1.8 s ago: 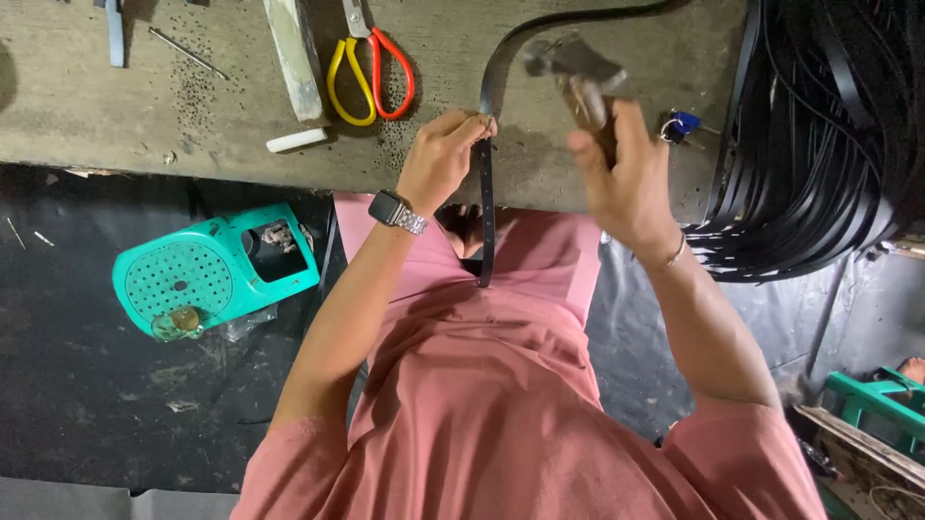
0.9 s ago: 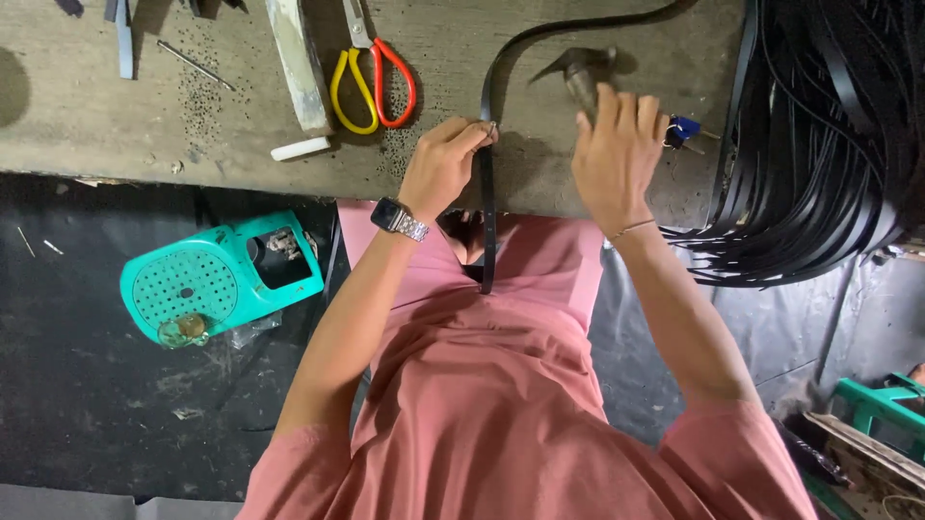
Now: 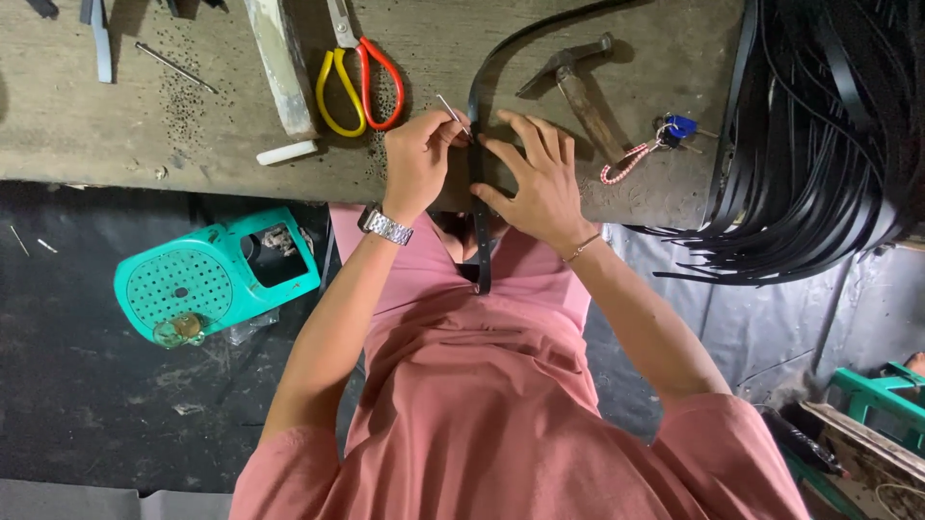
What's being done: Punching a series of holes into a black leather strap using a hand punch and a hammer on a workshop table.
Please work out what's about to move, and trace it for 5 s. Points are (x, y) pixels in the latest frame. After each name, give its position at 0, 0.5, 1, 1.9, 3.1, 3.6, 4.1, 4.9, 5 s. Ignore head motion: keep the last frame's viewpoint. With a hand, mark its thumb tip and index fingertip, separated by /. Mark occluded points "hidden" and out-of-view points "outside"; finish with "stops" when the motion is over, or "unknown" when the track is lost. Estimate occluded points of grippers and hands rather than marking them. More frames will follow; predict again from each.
hammer with wooden handle: (577, 95) (577, 95) (577, 95) (541, 130) (584, 93) (584, 93) (584, 93) (530, 140) (526, 133)
thin metal hand punch: (454, 114) (457, 115) (473, 128) (479, 128) (450, 105) (455, 107) (463, 111) (476, 133) (477, 128)
left hand: (454, 118)/(466, 126) (459, 120)/(469, 128) (461, 133)/(474, 141) (469, 135)/(476, 143) (450, 110)/(461, 121) (457, 114)/(465, 121) (464, 121)/(469, 126) (466, 130)/(476, 135) (466, 130)/(471, 140)
right hand: (468, 188)/(485, 141) (469, 186)/(485, 141) (507, 151)/(517, 123) (528, 154)/(549, 147) (467, 177)/(481, 136) (467, 179)/(483, 139) (468, 179)/(480, 135) (519, 165)/(544, 151) (516, 160)/(544, 145)

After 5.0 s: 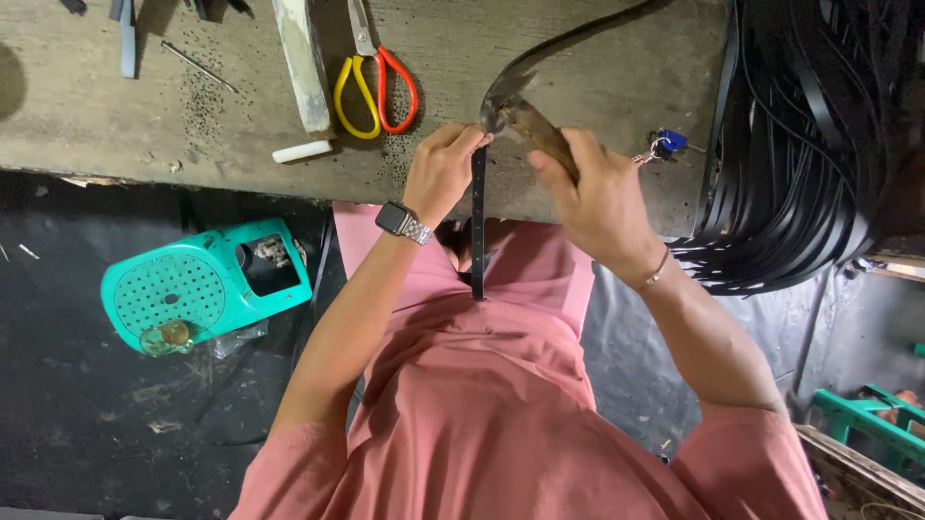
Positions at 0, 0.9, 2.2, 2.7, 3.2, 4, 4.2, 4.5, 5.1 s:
hammer with wooden handle: (539, 134) (586, 106) (586, 106) (598, 104) (582, 136) (595, 106) stops
thin metal hand punch: (487, 134) (487, 126) (475, 118) (490, 126) (489, 127) (489, 128) (435, 101) (418, 159) (426, 225)
black leather strap: (490, 95) (494, 98) (490, 111) (496, 107) (498, 112) (501, 102) (497, 102) (504, 104) (483, 126)
left hand: (476, 136)/(481, 145) (477, 136)/(484, 139) (473, 122)/(481, 128) (474, 131)/(490, 137) (478, 133)/(487, 141) (480, 135)/(486, 140) (427, 100)/(445, 104) (420, 172)/(432, 198) (459, 232)/(435, 252)
right hand: (529, 159)/(554, 147) (480, 160)/(490, 116) (474, 184)/(489, 138) (593, 125)/(610, 114) (579, 165)/(586, 157) (480, 164)/(492, 116) (471, 168)/(492, 124) (507, 157)/(513, 114) (475, 175)/(481, 120)

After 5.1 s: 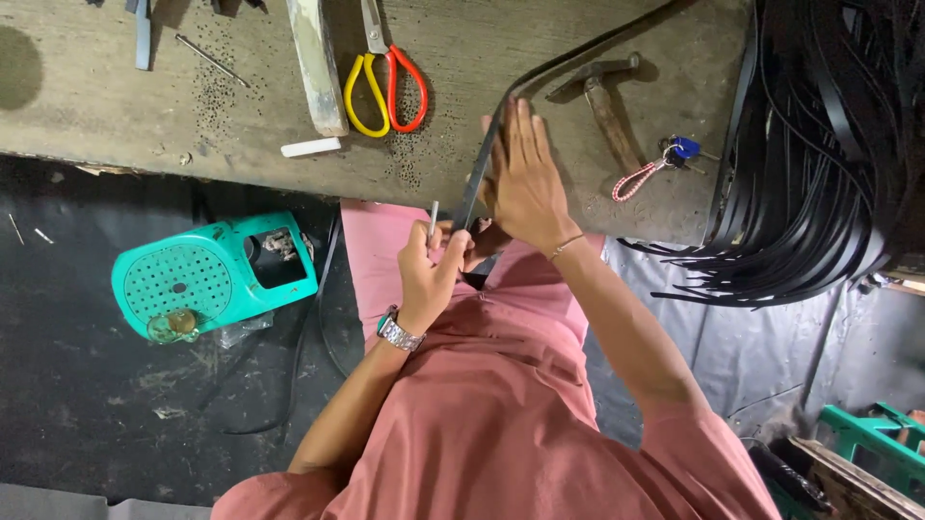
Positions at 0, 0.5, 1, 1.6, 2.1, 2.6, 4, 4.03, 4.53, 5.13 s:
thin metal hand punch: (432, 225) (407, 213) (449, 230) (430, 179) (448, 135) stops
black leather strap: (493, 127) (480, 132) (493, 139) (523, 135) (503, 117) (531, 133) (495, 208) (489, 203) (429, 112) outside
left hand: (465, 233)/(440, 253) (434, 220)/(413, 240) (470, 235)/(443, 255) (451, 188)/(437, 204) (506, 170)/(510, 190) (496, 242)/(500, 263) (514, 188)/(489, 187) (504, 183)/(481, 180) (174, 35)/(126, 38) outside
right hand: (484, 176)/(491, 120) (494, 239)/(490, 225) (491, 241)/(487, 256) (531, 179)/(531, 150) (515, 160)/(516, 127) (542, 141)/(561, 97) (696, 269)/(687, 257) (719, 268)/(708, 257) (870, 119)/(832, 150) outside

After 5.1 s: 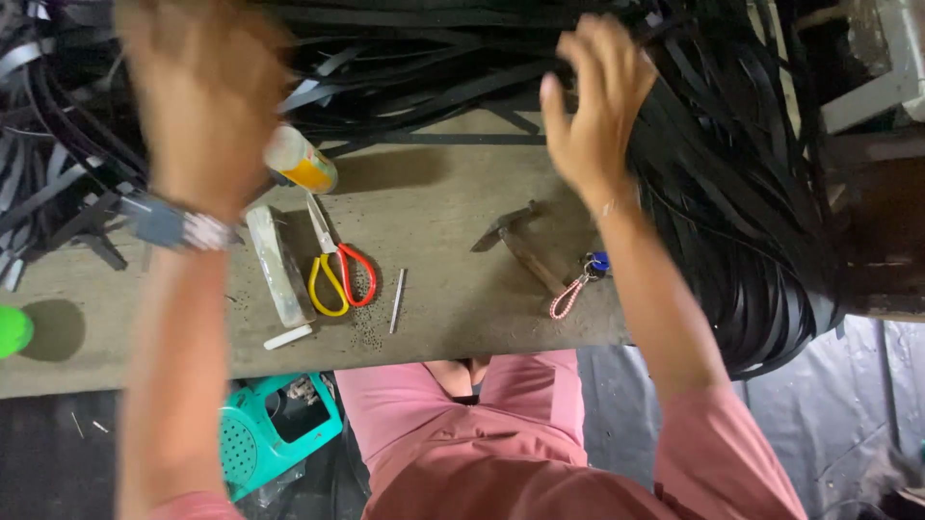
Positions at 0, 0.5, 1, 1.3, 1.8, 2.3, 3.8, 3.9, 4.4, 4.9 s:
black leather strap: hidden hidden hidden (693, 309) (659, 297) (653, 281) (436, 252) stops
left hand: (252, 100)/(274, 79) (570, 327)/(577, 325) (609, 360)/(615, 359) (607, 361)/(613, 360) (611, 361)/(615, 355) (594, 369)/(598, 348) (441, 347)/(436, 343) (424, 347)/(423, 343) (400, 306)/(389, 304) (403, 308)/(408, 297)
right hand: (551, 79)/(559, 49) (606, 310)/(601, 305) (692, 354)/(709, 344) (695, 340)/(709, 338) (652, 347)/(647, 345) (632, 312)/(630, 330) (442, 335)/(436, 299) (440, 347)/(436, 300) (439, 342)/(438, 295) (436, 345)/(439, 290)

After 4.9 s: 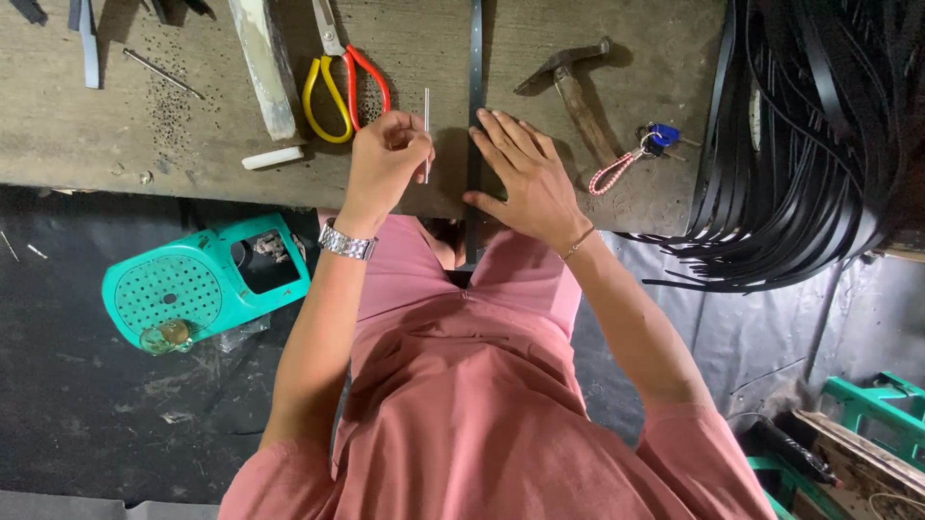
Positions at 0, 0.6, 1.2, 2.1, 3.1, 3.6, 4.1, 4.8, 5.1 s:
hammer with wooden handle: (577, 103) (577, 103) (577, 103) (577, 103) (547, 176) (587, 107) (580, 113) stops
thin metal hand punch: (426, 134) (437, 130) (448, 134) (467, 154) (477, 159) (478, 156) (455, 131) stops
left hand: (424, 146)/(430, 134) (439, 127)/(438, 120) (452, 131)/(454, 130) (470, 154)/(473, 162) (472, 159)/(477, 167) (469, 156)/(480, 165) (455, 138)/(461, 145) stops
right hand: (456, 198)/(472, 131) (454, 199)/(469, 127) (455, 198)/(472, 129) (457, 202)/(470, 125) (536, 204)/(555, 200) (577, 125)/(600, 108) (462, 187)/(476, 144) (461, 199)/(477, 144) (460, 200)/(477, 145)

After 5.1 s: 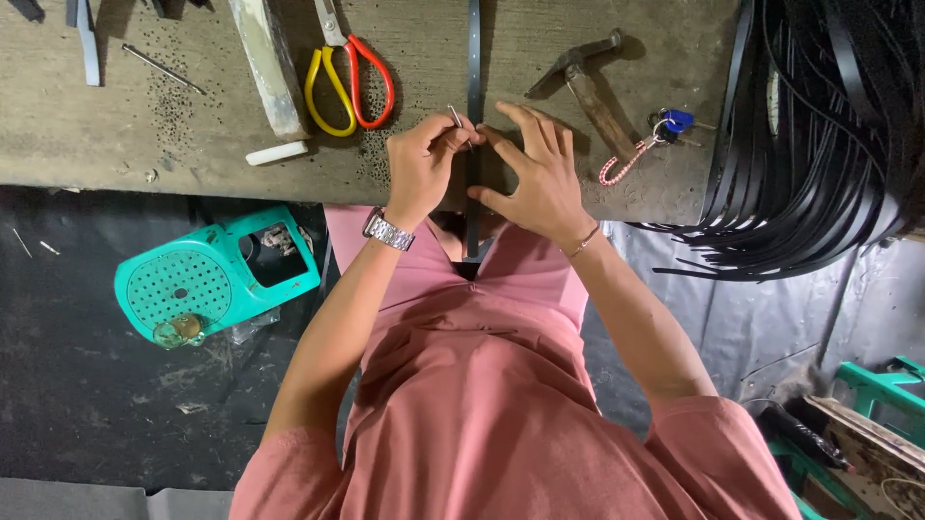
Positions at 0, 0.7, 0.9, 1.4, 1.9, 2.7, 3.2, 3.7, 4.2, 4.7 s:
hammer with wooden handle: (590, 97) (589, 102) (559, 158) (535, 146) (593, 95) (593, 95) (593, 95) (593, 95) (579, 106) (522, 150)
thin metal hand punch: (461, 127) (478, 141) (480, 141) (478, 138) (477, 140) (454, 124) (455, 126) (460, 124) (474, 136) (477, 141)
left hand: (464, 122)/(471, 130) (470, 141)/(481, 141) (478, 143)/(480, 151) (475, 144)/(478, 151) (476, 143)/(482, 152) (459, 121)/(468, 128) (454, 120)/(466, 129) (459, 127)/(474, 137) (460, 138)/(472, 146) (465, 139)/(472, 153)
right hand: (467, 191)/(483, 134) (580, 124)/(595, 118) (536, 186)/(562, 186) (534, 173)/(552, 166) (515, 142)/(522, 93) (452, 193)/(472, 126) (454, 192)/(472, 129) (474, 176)/(491, 119) (568, 132)/(591, 131) (522, 171)/(548, 168)

